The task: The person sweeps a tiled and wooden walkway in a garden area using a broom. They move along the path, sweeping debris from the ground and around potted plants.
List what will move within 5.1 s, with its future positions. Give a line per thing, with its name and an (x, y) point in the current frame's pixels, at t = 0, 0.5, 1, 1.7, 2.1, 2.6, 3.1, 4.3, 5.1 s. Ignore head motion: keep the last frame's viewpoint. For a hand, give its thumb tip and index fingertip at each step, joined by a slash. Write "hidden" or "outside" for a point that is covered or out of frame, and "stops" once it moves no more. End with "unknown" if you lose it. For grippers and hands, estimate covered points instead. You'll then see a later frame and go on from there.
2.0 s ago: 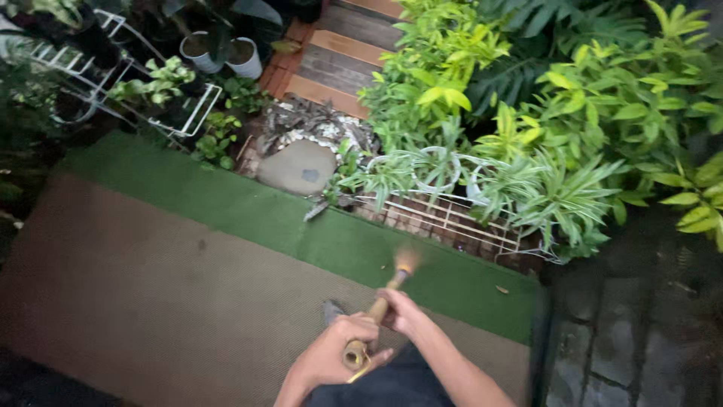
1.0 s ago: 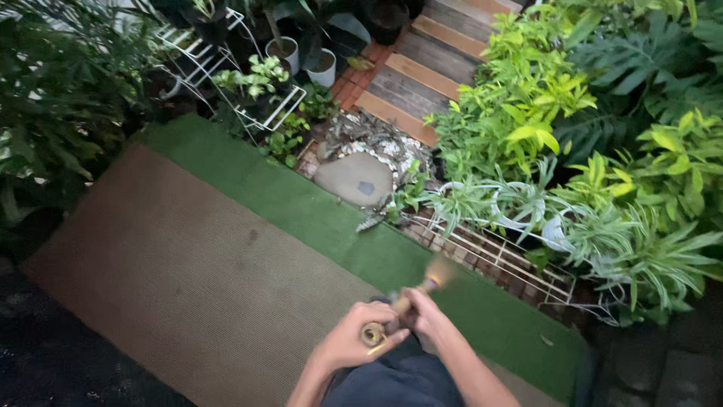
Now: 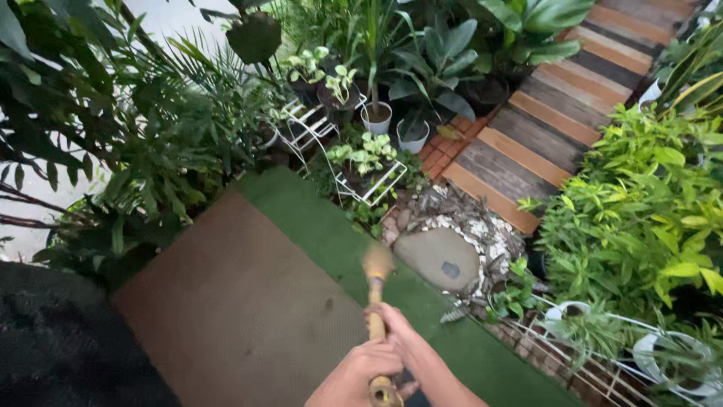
stick broom with bamboo handle: (376, 319) (348, 282) (278, 229) (199, 174) (214, 180) (175, 122) (183, 103) (226, 140) (211, 186)
left hand: (408, 390)/(390, 381) (379, 321)/(380, 315) (252, 213)/(245, 218) (160, 160)/(148, 164) (182, 164)/(178, 165) (150, 112)/(152, 106) (160, 82)/(158, 82) (234, 165)/(231, 161) (222, 231)/(218, 224)
right hand: (375, 309)/(376, 314) (352, 294)/(347, 283) (296, 227)/(293, 231) (244, 196)/(242, 199) (245, 195)/(244, 198) (209, 154)/(207, 157) (197, 123)/(197, 123) (236, 147)/(232, 155) (224, 199)/(237, 210)

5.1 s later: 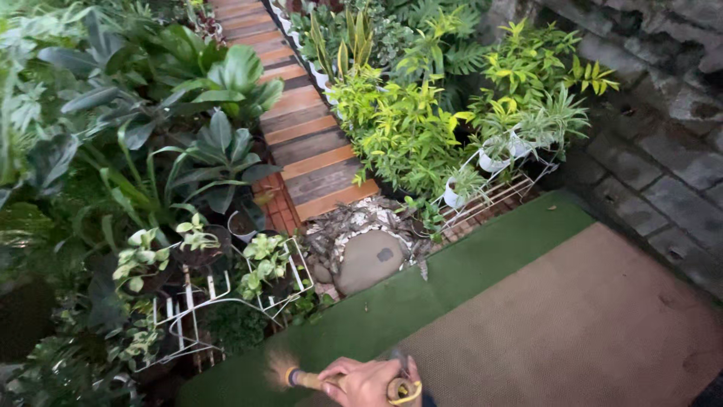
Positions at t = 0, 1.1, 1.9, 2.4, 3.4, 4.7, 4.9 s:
stick broom with bamboo handle: (325, 383) (442, 188) (365, 109) (331, 59) outside outside outside
left hand: (411, 363)/(400, 367) (484, 181)/(475, 188) (394, 92)/(389, 95) (346, 37)/(340, 42) outside outside outside
right hand: (334, 383)/(350, 372) (432, 207)/(430, 198) (360, 128)/(360, 121) (329, 81)/(329, 79) (285, 12)/(284, 8) outside outside

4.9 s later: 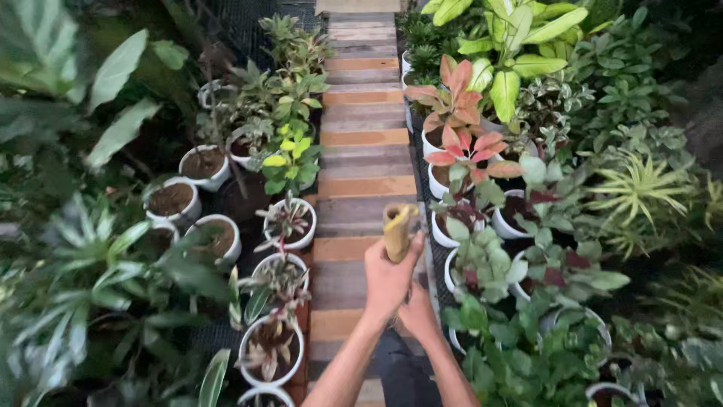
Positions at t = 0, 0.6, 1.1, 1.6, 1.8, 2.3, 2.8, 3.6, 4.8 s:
stick broom with bamboo handle: (399, 249) (379, 79) outside outside outside outside outside outside outside
left hand: (419, 240)/(411, 250) (396, 40)/(391, 46) outside outside outside outside outside outside outside
right hand: (393, 295)/(396, 277) (386, 113)/(385, 115) (372, 19)/(377, 17) outside outside outside outside outside outside

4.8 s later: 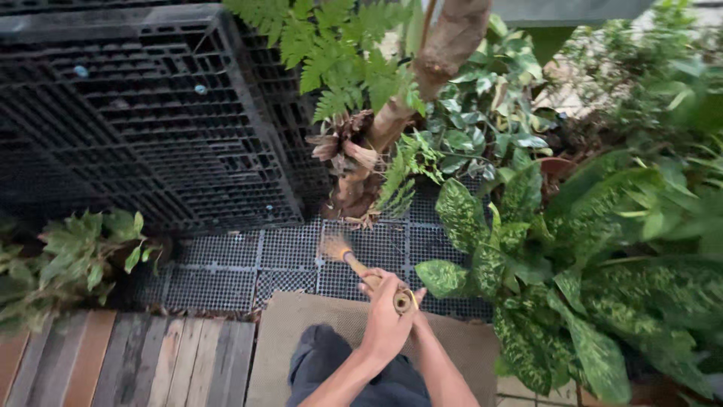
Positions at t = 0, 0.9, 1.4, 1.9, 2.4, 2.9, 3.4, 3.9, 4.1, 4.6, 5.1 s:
stick broom with bamboo handle: (368, 276) (387, 252) (389, 244) (419, 224) (415, 257) (451, 250) (432, 260) (393, 288) (347, 292) (335, 273) (220, 268)
left hand: (420, 299)/(404, 294) (442, 287)/(431, 275) (441, 256)/(434, 246) (466, 268)/(462, 246) (477, 277)/(470, 261) (506, 298)/(499, 279) (493, 287)/(486, 272) (464, 289)/(450, 286) (416, 289)/(403, 287) (383, 287)/(374, 277) (218, 256)/(216, 268)
right hand: (374, 287)/(364, 279) (393, 267)/(395, 258) (395, 256)/(395, 247) (437, 237)/(429, 230) (425, 266)/(420, 258) (450, 258)/(445, 254) (433, 264)/(429, 262) (405, 291)/(393, 287) (367, 290)/(357, 287) (358, 260)/(351, 259) (259, 248)/(250, 253)

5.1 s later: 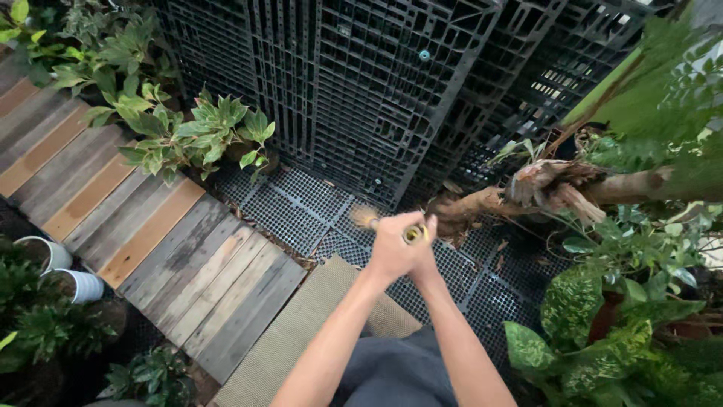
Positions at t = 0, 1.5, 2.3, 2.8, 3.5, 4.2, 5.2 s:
stick broom with bamboo handle: (390, 227) (378, 254) (505, 301) (607, 325) (581, 320) (608, 322) (505, 340)
left hand: (435, 226)/(421, 235) (438, 260)/(426, 257) (586, 356)/(583, 344) (702, 396)/(697, 381) (700, 364)/(682, 350) (647, 315)/(623, 320) (528, 329)/(514, 347)
right hand: (411, 225)/(397, 223) (409, 253)/(400, 249) (523, 323)/(513, 309) (599, 342)/(588, 328) (600, 321)/(579, 312) (585, 332)/(581, 314) (491, 348)/(481, 332)

